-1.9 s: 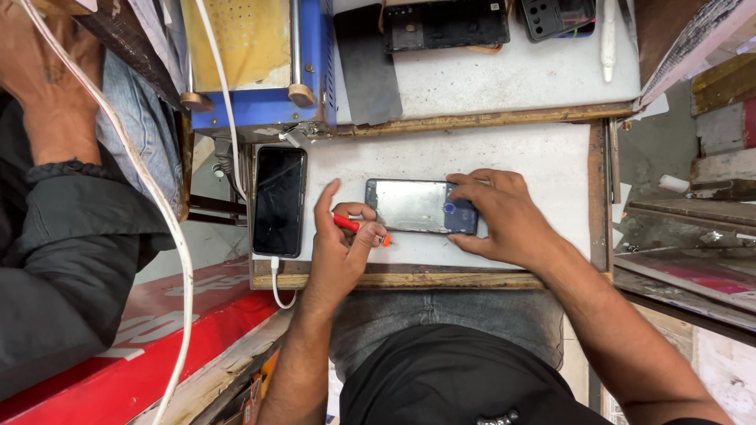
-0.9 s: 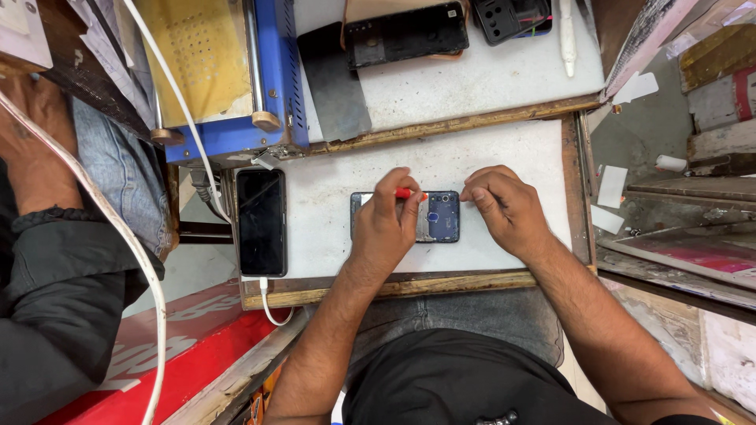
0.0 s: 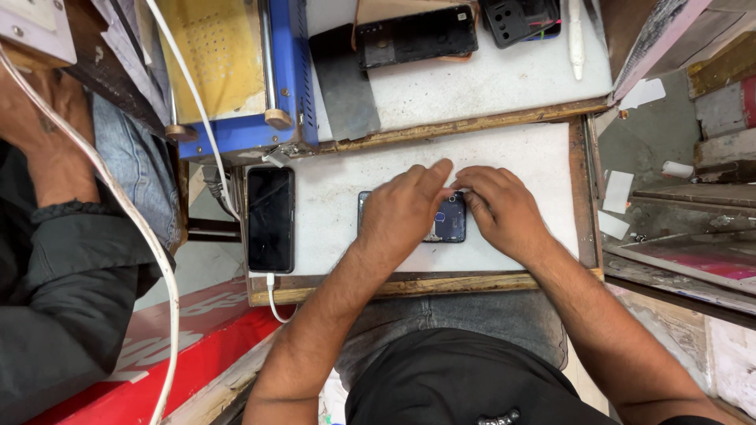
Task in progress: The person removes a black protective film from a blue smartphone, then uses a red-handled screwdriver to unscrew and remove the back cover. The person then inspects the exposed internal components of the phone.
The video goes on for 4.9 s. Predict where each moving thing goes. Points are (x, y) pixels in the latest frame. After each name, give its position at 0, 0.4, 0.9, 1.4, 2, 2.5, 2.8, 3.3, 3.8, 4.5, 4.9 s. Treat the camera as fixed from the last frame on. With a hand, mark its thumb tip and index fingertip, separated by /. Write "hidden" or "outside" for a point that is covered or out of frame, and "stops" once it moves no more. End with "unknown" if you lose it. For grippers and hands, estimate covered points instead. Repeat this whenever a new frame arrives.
red-handled screwdriver: hidden hidden hidden (391, 185) (408, 207) (414, 207) (417, 210) (412, 208) (407, 205) (419, 210) (422, 213)
thin metal tweezers: (477, 201) (463, 203) (462, 200) (454, 197) hidden hidden hidden hidden hidden hidden hidden
left hand: (449, 191)/(450, 165) (443, 192)/(451, 166) (438, 194)/(450, 166) (405, 187)/(379, 161) (419, 207)/(396, 182) (428, 212)/(407, 185) (433, 213)/(417, 188) (443, 216)/(443, 189) (422, 209)/(399, 181) (433, 215)/(411, 187) (438, 215)/(418, 187)
right hand: (466, 196)/(459, 183) (447, 207)/(443, 191) (446, 209)/(445, 195) (446, 205)/(443, 189) (451, 150)/(450, 143) (431, 85)/(432, 79) (431, 83)/(424, 50) (459, 195)/(453, 179) (447, 224)/(445, 203) (430, 70)/(432, 62) (428, 54)/(422, 38)

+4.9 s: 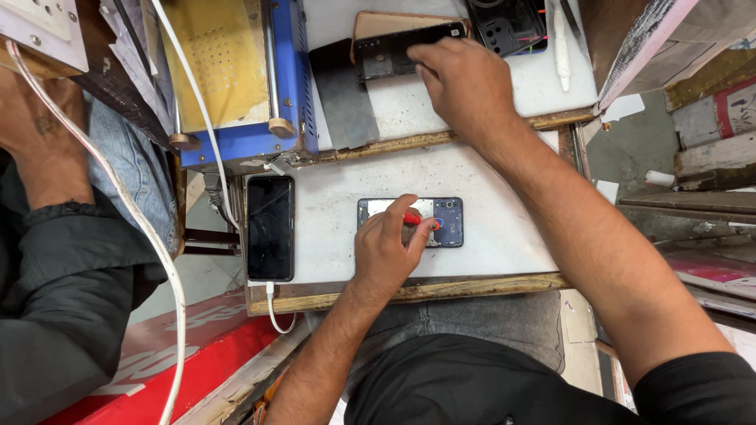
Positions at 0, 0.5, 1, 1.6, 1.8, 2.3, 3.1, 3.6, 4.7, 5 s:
red-handled screwdriver: (417, 221) hidden hidden hidden hidden (419, 220) (414, 238) hidden hidden hidden
thin metal tweezers: hidden (488, 213) (473, 233) (470, 232) (465, 230) (461, 233) (501, 221) (490, 225) (475, 250) hidden
left hand: (433, 223)/(413, 196) (451, 227)/(469, 215) (442, 228)/(457, 205) (441, 227)/(453, 203) (435, 225)/(454, 200) (433, 221)/(414, 199) (427, 238)/(410, 217) (435, 252)/(451, 241) (438, 243)/(451, 224) (442, 241)/(452, 219)
right hand: (420, 69)/(414, 54) (463, 213)/(456, 201) (454, 233)/(455, 219) (455, 233)/(454, 217) (453, 234)/(453, 216) (445, 238)/(440, 221) (483, 209)/(481, 217) (469, 220)/(465, 215) (453, 255)/(453, 246) (460, 251)/(452, 242)

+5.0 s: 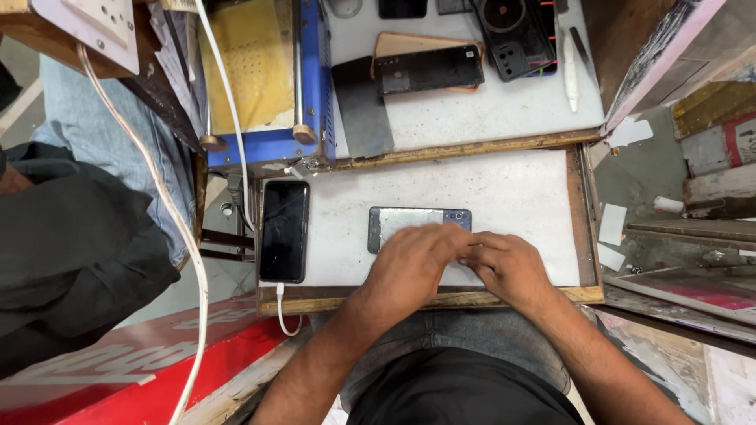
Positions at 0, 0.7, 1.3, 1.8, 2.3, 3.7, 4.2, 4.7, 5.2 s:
red-handled screwdriver: hidden hidden (420, 237) (377, 232) (385, 231) hidden hidden hidden hidden
thin metal tweezers: hidden hidden (472, 249) (497, 213) (524, 173) (497, 206) (494, 210) (490, 213) (486, 211)
left hand: (453, 253)/(464, 232) (457, 249)/(447, 231) (433, 234)/(412, 217) (385, 228)/(362, 216) (395, 230)/(373, 214) (472, 213)/(480, 191) (471, 212)/(495, 191) (476, 207)/(491, 188) (476, 203)/(471, 188)
right hand: (471, 265)/(463, 256) (462, 258)/(465, 246) (455, 251)/(457, 240) (437, 131)/(434, 125) (502, 167)/(496, 151) (477, 204)/(478, 199) (478, 215)/(474, 199) stops

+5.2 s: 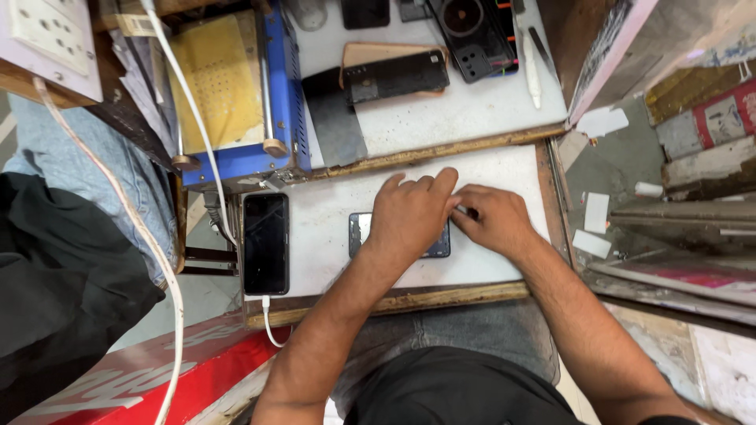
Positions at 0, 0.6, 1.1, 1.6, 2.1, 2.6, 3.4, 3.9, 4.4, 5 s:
red-handled screwdriver: hidden (425, 197) (372, 227) (366, 228) (359, 228) (351, 229) (429, 208) hidden hidden hidden
left hand: (454, 204)/(448, 189) (438, 195)/(428, 180) (375, 234)/(376, 205) (396, 265)/(382, 219) (397, 250)/(375, 201) (362, 228)/(359, 212) (442, 211)/(432, 190) (451, 219)/(441, 189) (442, 220)/(455, 198) (441, 218)/(461, 198)
right hand: (453, 217)/(451, 204) (453, 212)/(445, 202) (446, 219)/(448, 213) (443, 214)/(451, 211) (426, 133)/(431, 131) (456, 134)/(439, 128) (466, 201)/(447, 196) (461, 207)/(448, 200) (458, 210)/(448, 200) (451, 222)/(444, 201)

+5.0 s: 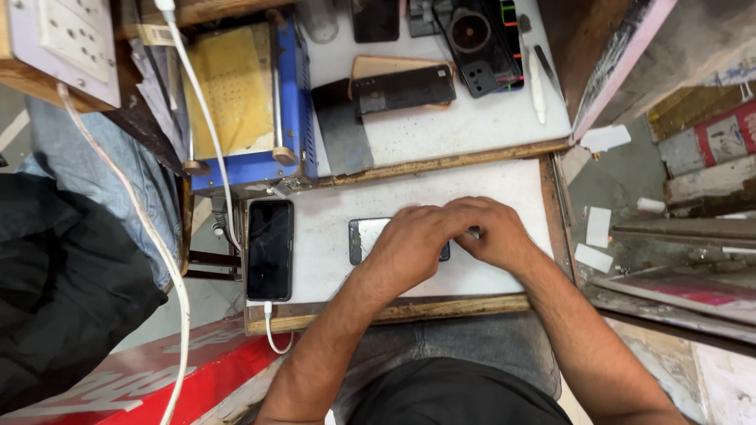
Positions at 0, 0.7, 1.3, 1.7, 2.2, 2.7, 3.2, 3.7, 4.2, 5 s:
red-handled screwdriver: hidden hidden (432, 220) (426, 224) (419, 229) (421, 227) (424, 226) (428, 225) (431, 223) hidden
left hand: (445, 230)/(466, 211) (449, 230)/(451, 204) (443, 226)/(431, 199) (435, 228)/(421, 203) (430, 231)/(416, 208) (432, 230)/(420, 210) (452, 229)/(462, 213) (457, 228)/(445, 205) (452, 229)/(434, 209) (442, 233)/(453, 218)

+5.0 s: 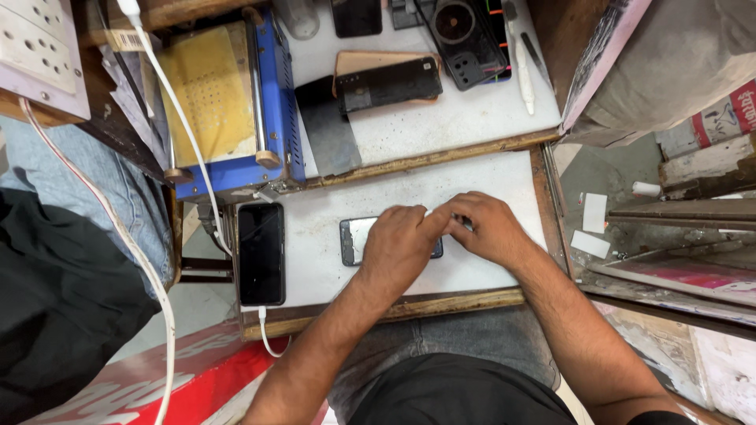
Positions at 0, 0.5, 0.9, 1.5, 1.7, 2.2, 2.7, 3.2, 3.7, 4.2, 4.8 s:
red-handled screwdriver: hidden hidden hidden (406, 219) (400, 221) (388, 232) (409, 244) (406, 249) (384, 252) (409, 253) (409, 253)
thin metal tweezers: (463, 221) (461, 222) (459, 223) (455, 225) (452, 225) (457, 210) (463, 194) (455, 222) stops
left hand: (436, 228)/(446, 213) (438, 234)/(458, 215) (436, 228)/(465, 209) (423, 221)/(401, 199) (415, 222)/(389, 201) (400, 232)/(375, 215) (423, 244)/(399, 225) (418, 247)/(397, 228) (395, 244)/(374, 228) (424, 255)/(402, 233) (420, 253)/(401, 237)
right hand: (448, 228)/(443, 214) (452, 230)/(444, 215) (451, 231)/(444, 215) (442, 234)/(437, 219) (435, 239)/(434, 223) (411, 136)/(419, 133) (443, 192)/(437, 189) (439, 225)/(430, 216) (439, 226)/(432, 218) (441, 224)/(433, 218) (438, 232)/(432, 221)

